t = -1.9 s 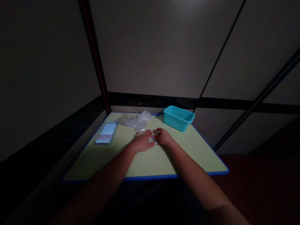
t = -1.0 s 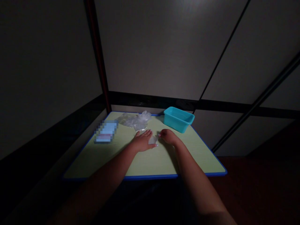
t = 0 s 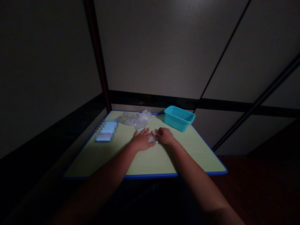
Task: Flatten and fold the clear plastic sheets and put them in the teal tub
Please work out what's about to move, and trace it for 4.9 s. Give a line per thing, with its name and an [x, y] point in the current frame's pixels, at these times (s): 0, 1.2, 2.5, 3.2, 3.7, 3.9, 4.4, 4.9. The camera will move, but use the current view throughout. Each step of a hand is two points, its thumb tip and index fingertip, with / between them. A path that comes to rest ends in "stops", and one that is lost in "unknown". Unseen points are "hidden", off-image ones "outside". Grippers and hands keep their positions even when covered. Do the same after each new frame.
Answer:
left hand: [156, 142]/[154, 132] [150, 139]/[147, 130] [149, 138]/[146, 129] [154, 145]/[154, 133] unknown
right hand: [155, 134]/[157, 134] [156, 134]/[159, 126] [150, 144]/[152, 131] [157, 148]/[155, 130] [159, 136]/[160, 141] [158, 137]/[161, 141] stops

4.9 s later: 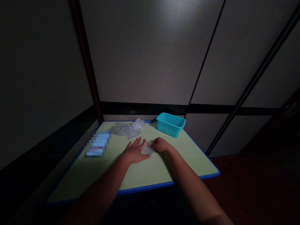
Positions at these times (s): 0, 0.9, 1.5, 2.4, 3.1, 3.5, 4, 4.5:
folded clear plastic sheet: [148, 149] [147, 146] [145, 148] [149, 147] [151, 148] [151, 144] [158, 135] [173, 137]
left hand: [151, 155]/[146, 139] [148, 140]/[146, 141] [146, 140]/[147, 141] [150, 152]/[154, 152] [150, 152]/[152, 151] [149, 145]/[149, 146] [144, 137]/[144, 140] [154, 141]/[151, 139]
right hand: [151, 146]/[153, 149] [152, 136]/[153, 137] [151, 135]/[152, 137] [153, 132]/[154, 135] [154, 132]/[156, 138] [156, 130]/[156, 134] [164, 122]/[164, 126] [177, 123]/[177, 127]

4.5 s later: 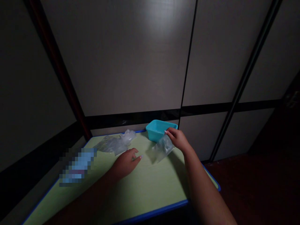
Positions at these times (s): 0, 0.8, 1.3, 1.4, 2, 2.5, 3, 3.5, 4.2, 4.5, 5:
folded clear plastic sheet: [162, 149] [158, 167] [165, 171] [169, 170] [146, 141] [137, 137] [134, 138] [139, 131] [144, 142] [145, 146] [145, 150]
teal plastic tub: [161, 131] [161, 131] [152, 139] [150, 142] [150, 151] stops
left hand: [141, 156]/[139, 153] [150, 130]/[149, 130] [141, 142]/[142, 140] [138, 145]/[138, 142] [133, 128]/[136, 126] [138, 129]/[142, 121] [138, 127]/[140, 118] [140, 125]/[139, 127] [146, 137]/[146, 137] [146, 141]/[147, 142] [144, 140]/[144, 138]
right hand: [165, 131]/[167, 136] [153, 148]/[156, 151] [156, 148]/[161, 152] [160, 145]/[163, 151] [143, 121]/[149, 126] [132, 119]/[138, 123] [129, 118]/[135, 123] [137, 113]/[143, 119] [146, 126]/[151, 129] [148, 133]/[150, 134] [149, 140]/[150, 141]

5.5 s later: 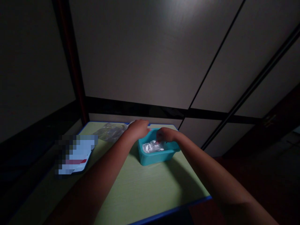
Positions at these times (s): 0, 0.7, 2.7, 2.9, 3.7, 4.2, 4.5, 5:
folded clear plastic sheet: [153, 146] [152, 147] [150, 150] [162, 135] stops
teal plastic tub: [158, 148] [157, 148] [157, 147] [158, 147] [161, 140] [164, 134] [165, 133] [167, 135]
crumpled clear plastic sheet: [119, 134] [119, 134] [119, 134] [119, 134] [125, 137] [126, 137] [126, 134] [130, 140]
left hand: [150, 130]/[148, 125] [149, 134]/[146, 129] [150, 139]/[146, 130] [148, 133]/[146, 127] [120, 138]/[117, 134] [120, 134]/[120, 131] [123, 123]/[123, 124] [132, 126]/[126, 127]
right hand: [157, 144]/[157, 139] [157, 144]/[156, 142] [146, 155]/[141, 152] [155, 147]/[148, 148] [167, 147]/[168, 146] [168, 141]/[168, 134] [161, 142]/[162, 131] [137, 142]/[136, 140]

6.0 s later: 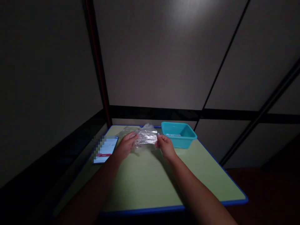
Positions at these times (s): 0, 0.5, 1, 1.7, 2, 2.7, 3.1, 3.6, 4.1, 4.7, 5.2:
crumpled clear plastic sheet: [146, 139] [150, 149] [158, 155] [147, 153] [146, 153] [137, 146] [134, 144] [143, 148] [145, 151] [151, 153] [147, 164]
left hand: [140, 135]/[141, 134] [145, 142]/[143, 133] [155, 165]/[155, 140] [146, 143]/[152, 139] [145, 145]/[151, 138] [126, 132]/[135, 131] [121, 129]/[131, 124] [129, 135]/[145, 132] [137, 133]/[140, 132] [145, 143]/[145, 145] [148, 149]/[145, 152]
right hand: [158, 135]/[158, 142] [162, 132]/[161, 142] [167, 131]/[159, 139] [147, 150]/[146, 138] [145, 152]/[145, 148] [155, 136]/[155, 150] [155, 139]/[156, 142] [129, 166]/[137, 138] [155, 137]/[142, 136] [168, 130]/[157, 129] [159, 135]/[155, 144]

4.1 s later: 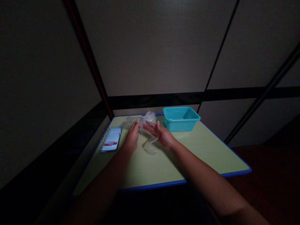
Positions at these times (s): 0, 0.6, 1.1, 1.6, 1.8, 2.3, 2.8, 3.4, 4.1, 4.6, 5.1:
crumpled clear plastic sheet: [149, 136] [156, 137] [153, 147] [154, 145] [151, 143] [156, 135] [156, 137] [162, 131] [165, 130] [161, 144] [160, 136]
left hand: [139, 120]/[143, 119] [149, 128]/[149, 131] [152, 134]/[150, 138] [150, 135]/[149, 138] [142, 131]/[139, 135] [134, 124]/[137, 125] unknown
right hand: [157, 121]/[145, 123] [171, 113]/[160, 114] [162, 120]/[159, 129] [158, 124]/[162, 128] [162, 123]/[164, 126] [168, 115]/[169, 119] [169, 114]/[170, 118] [180, 109]/[180, 115] [181, 109]/[180, 113] [159, 124]/[160, 129] [170, 115]/[170, 120]

